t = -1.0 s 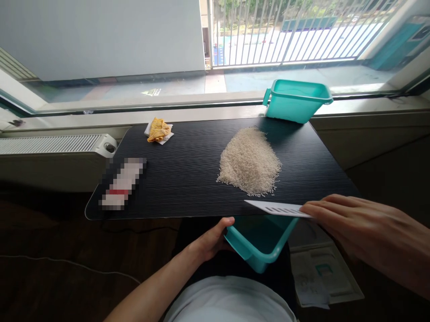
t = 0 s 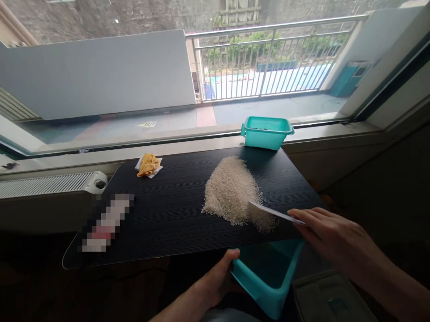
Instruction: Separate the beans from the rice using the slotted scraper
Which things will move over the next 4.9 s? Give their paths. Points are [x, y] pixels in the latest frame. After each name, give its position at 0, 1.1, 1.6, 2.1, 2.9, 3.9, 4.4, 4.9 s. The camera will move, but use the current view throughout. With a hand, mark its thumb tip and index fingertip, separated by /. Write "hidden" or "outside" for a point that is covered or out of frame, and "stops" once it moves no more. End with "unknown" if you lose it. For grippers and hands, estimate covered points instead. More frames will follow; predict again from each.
white slotted scraper: [275, 214] [298, 225] [305, 230] [314, 255] [316, 246] [307, 263] [299, 231] [308, 255]
left hand: [237, 247]/[250, 259] [240, 250]/[249, 249] [238, 252]/[244, 248] [236, 252]/[241, 242] [235, 253]/[238, 241] [232, 254]/[240, 250] [230, 255]/[236, 244] [230, 255]/[238, 248]
right hand: [298, 220]/[286, 219] [312, 219]/[315, 225] [318, 224]/[323, 231] [329, 242]/[333, 248] [334, 241]/[339, 242] [318, 250]/[320, 246] [308, 222]/[311, 220] [318, 240]/[323, 236]

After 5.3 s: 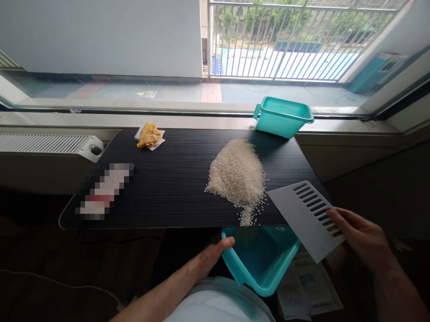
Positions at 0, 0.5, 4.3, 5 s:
white slotted scraper: [308, 217] [306, 243] [305, 217] [299, 235]
right hand: [326, 212]/[326, 211] [319, 229]/[318, 225] [319, 209]/[317, 211] [314, 225]/[311, 226]

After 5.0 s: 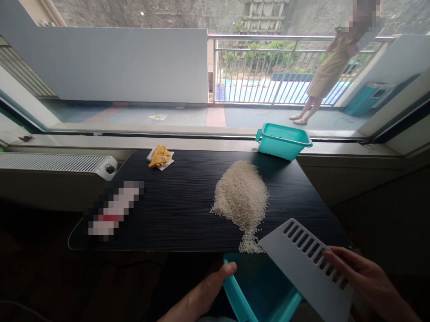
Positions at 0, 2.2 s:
white slotted scraper: [309, 265] [296, 256]
left hand: [232, 259]/[242, 255] [224, 258]/[232, 256]
right hand: [323, 254]/[321, 254] [306, 238]/[303, 239]

